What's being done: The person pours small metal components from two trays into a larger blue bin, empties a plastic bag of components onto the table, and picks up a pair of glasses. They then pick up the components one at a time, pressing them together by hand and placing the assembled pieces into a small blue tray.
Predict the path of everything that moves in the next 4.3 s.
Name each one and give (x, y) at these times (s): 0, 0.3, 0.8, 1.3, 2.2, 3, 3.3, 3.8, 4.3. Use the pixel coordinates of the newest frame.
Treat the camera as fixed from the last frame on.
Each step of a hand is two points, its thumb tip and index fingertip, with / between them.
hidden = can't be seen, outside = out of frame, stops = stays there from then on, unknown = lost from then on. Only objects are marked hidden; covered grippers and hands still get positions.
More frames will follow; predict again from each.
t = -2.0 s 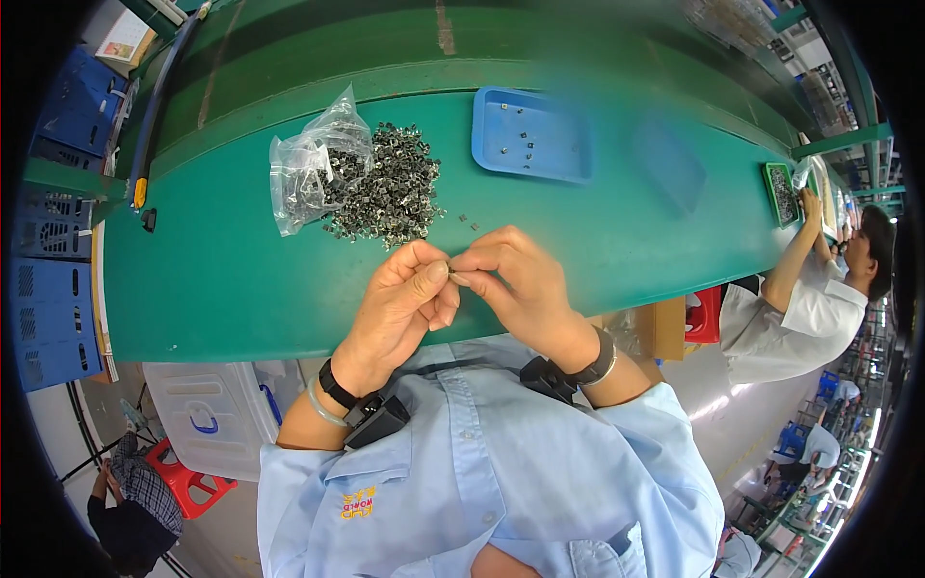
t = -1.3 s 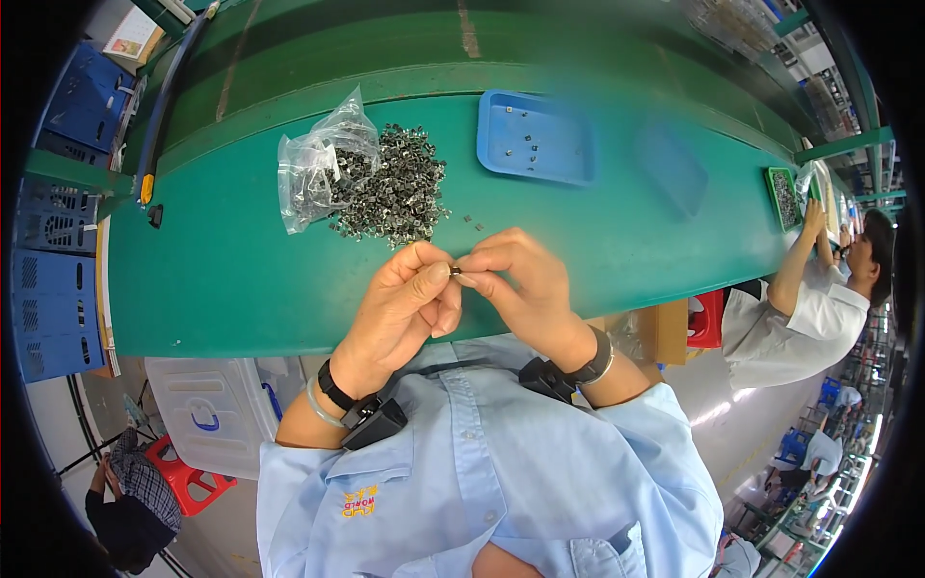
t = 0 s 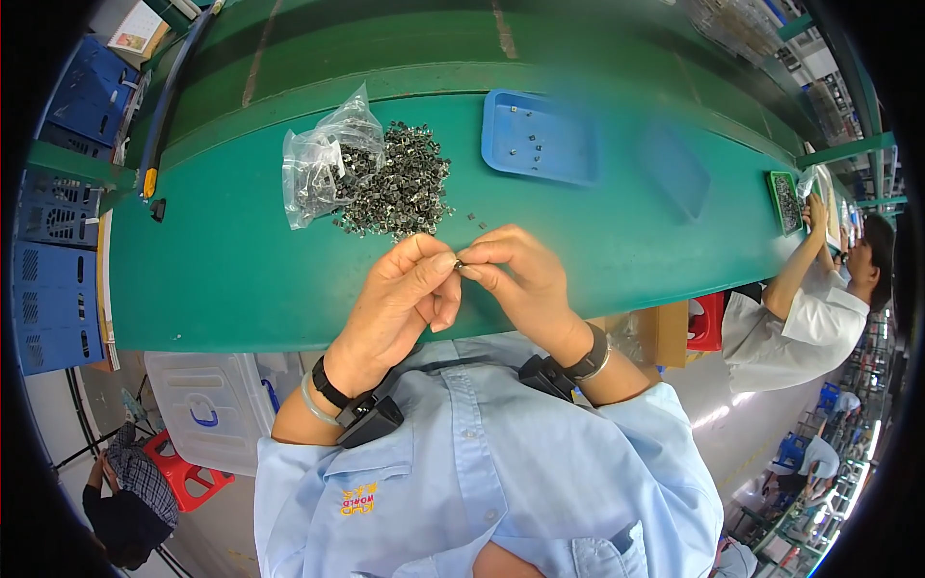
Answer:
small black metal clip: (460, 263) (495, 212) hidden hidden hidden hidden hidden hidden hidden
small black metal clip: (483, 225) (483, 225) (481, 221) (478, 220) (458, 259) (460, 260) (461, 271) (464, 273) (467, 264)
left hand: (441, 253)/(449, 265) (427, 245)/(441, 254) (407, 252)/(423, 257) (436, 250)/(448, 253) (443, 251)/(457, 260) (446, 254)/(450, 261) (442, 259)/(452, 269) (446, 261)/(450, 272) (442, 248)/(456, 265)
right hand: (461, 273)/(467, 259) (504, 217)/(506, 206) (491, 227)/(495, 214) (489, 228)/(492, 217) (470, 264)/(474, 253) (470, 267)/(472, 259) (469, 278)/(473, 265) (468, 281)/(472, 273) (469, 273)/(476, 264)

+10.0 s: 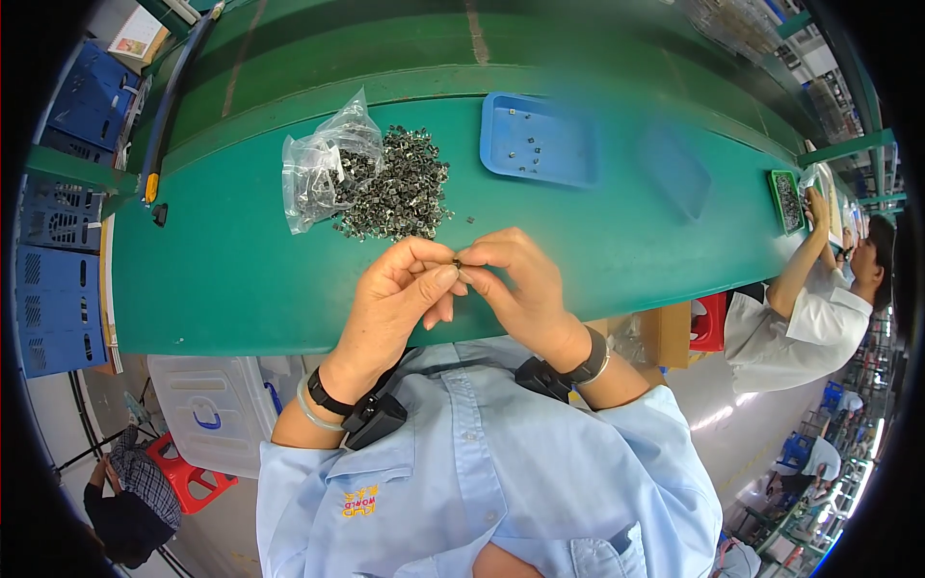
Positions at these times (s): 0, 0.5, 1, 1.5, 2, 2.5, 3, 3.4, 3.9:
small black metal clip: (457, 263) (462, 271) (465, 275) (467, 277) (467, 277) (470, 276) (472, 270) (464, 270) (456, 240)
left hand: (447, 266)/(452, 266) (457, 286)/(449, 271) (460, 290)/(455, 276) (462, 291)/(456, 274) (462, 290)/(459, 272) (462, 287)/(462, 268) (467, 285)/(462, 267) (448, 262)/(453, 263) (441, 233)/(450, 232)

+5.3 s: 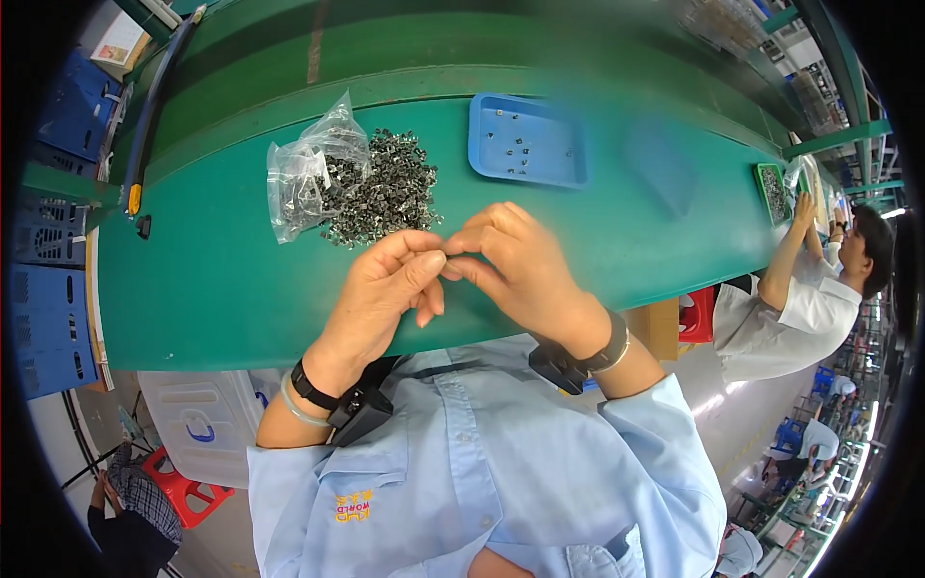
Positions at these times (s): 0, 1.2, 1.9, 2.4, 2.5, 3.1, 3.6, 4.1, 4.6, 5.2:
small black metal clip: (444, 253) (448, 260) (448, 257) (442, 255) (444, 254) (444, 265) (442, 279) stops
left hand: (431, 250)/(446, 248) (437, 262)/(444, 260) (435, 259)/(447, 259) (433, 257)/(438, 264) (433, 257)/(437, 265) (432, 264)/(434, 272) (422, 274)/(432, 279) (418, 275)/(430, 273) (425, 277)/(431, 277) (421, 271)/(434, 268)
right hand: (455, 267)/(457, 247) (459, 269)/(459, 255) (455, 257)/(445, 251) (453, 255)/(438, 251) (454, 254)/(439, 252) (454, 270)/(443, 260) (450, 285)/(447, 272) (446, 285)/(444, 273) (446, 288)/(446, 276) (450, 282)/(447, 269)

